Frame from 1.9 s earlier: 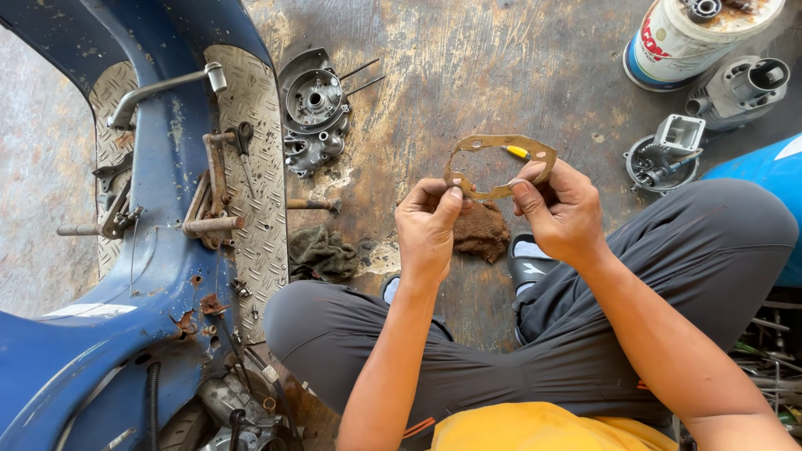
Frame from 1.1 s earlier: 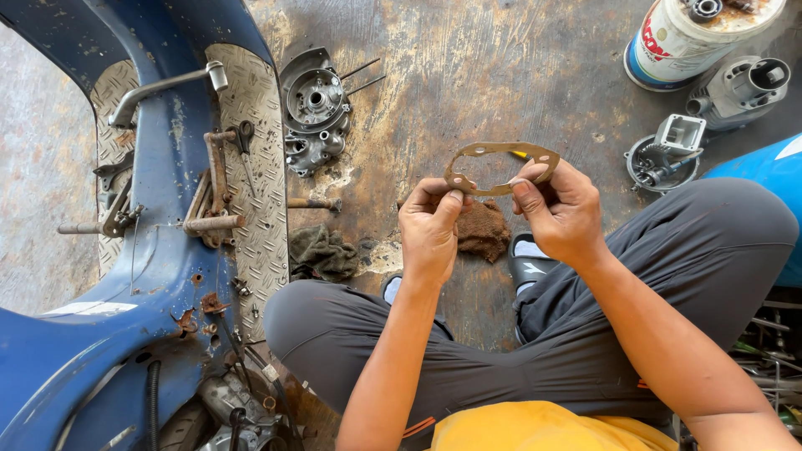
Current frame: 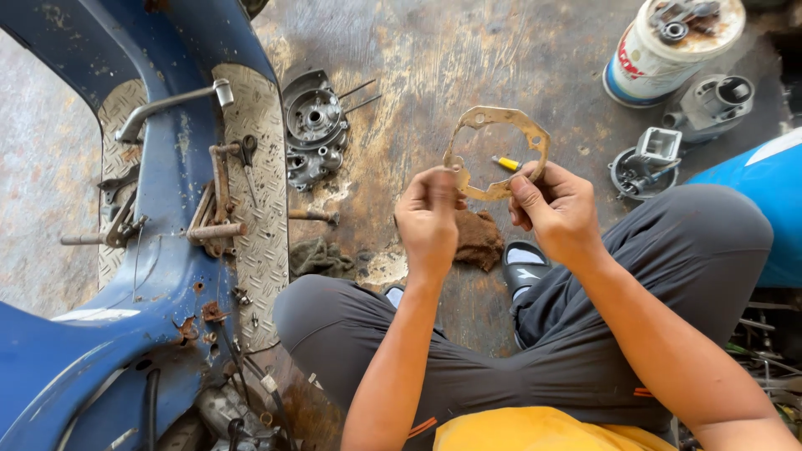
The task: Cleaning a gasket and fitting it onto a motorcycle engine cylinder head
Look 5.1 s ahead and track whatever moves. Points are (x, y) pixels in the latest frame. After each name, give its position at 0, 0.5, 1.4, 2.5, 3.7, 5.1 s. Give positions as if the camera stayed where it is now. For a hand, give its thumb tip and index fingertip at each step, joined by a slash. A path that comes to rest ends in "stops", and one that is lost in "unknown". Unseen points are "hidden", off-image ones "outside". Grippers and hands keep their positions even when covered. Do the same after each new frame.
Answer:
thin brown ring gasket: (497, 153) (469, 163) (473, 150) (470, 152) (465, 185) (500, 223)
grey finned engine cylinder barrel: (713, 106) (713, 106) (713, 106) (550, 64) (548, 204) (537, 212)
left hand: (447, 171)/(458, 174) (423, 169)/(453, 173) (456, 142)/(468, 145) (451, 137)/(464, 143) (434, 157)/(447, 158) (484, 196)/(500, 175)
right hand: (516, 175)/(513, 194) (493, 203)/(493, 191) (488, 190)/(504, 107) (528, 75)/(569, 58) (493, 220)/(521, 169) (538, 209)/(526, 211)

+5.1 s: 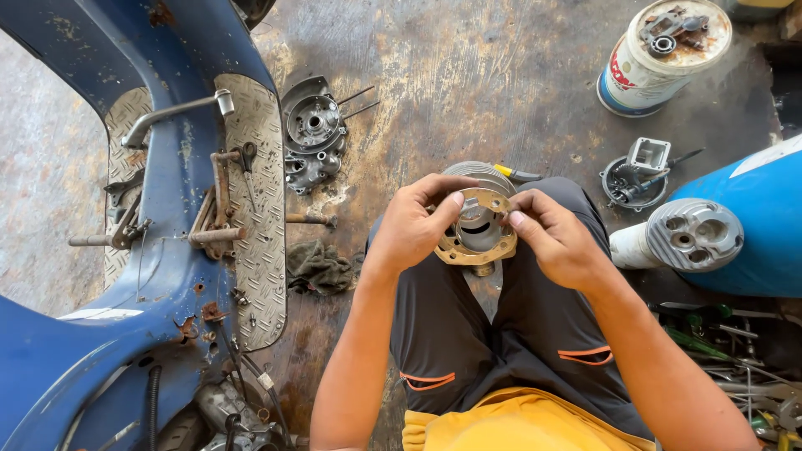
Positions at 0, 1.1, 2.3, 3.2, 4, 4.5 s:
left hand: (459, 200)/(474, 181) (465, 209)/(463, 192) (484, 269)/(470, 178) (486, 267)/(468, 177) (483, 259)/(463, 176) (456, 214)/(448, 210)
right hand: (513, 213)/(503, 215) (499, 282)/(492, 180) (502, 265)/(491, 182) (503, 255)/(491, 179) (514, 248)/(493, 180) (504, 237)/(492, 180)

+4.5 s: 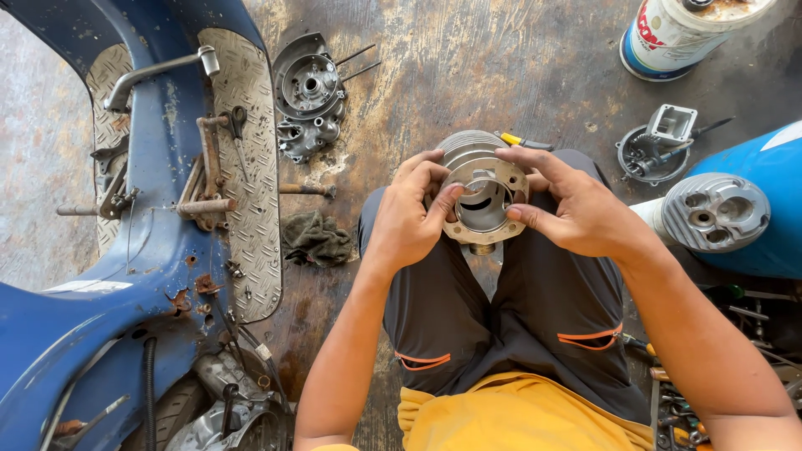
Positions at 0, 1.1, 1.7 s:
right hand: (510, 215)/(499, 152) (515, 225)/(499, 149) (506, 235)/(491, 158)

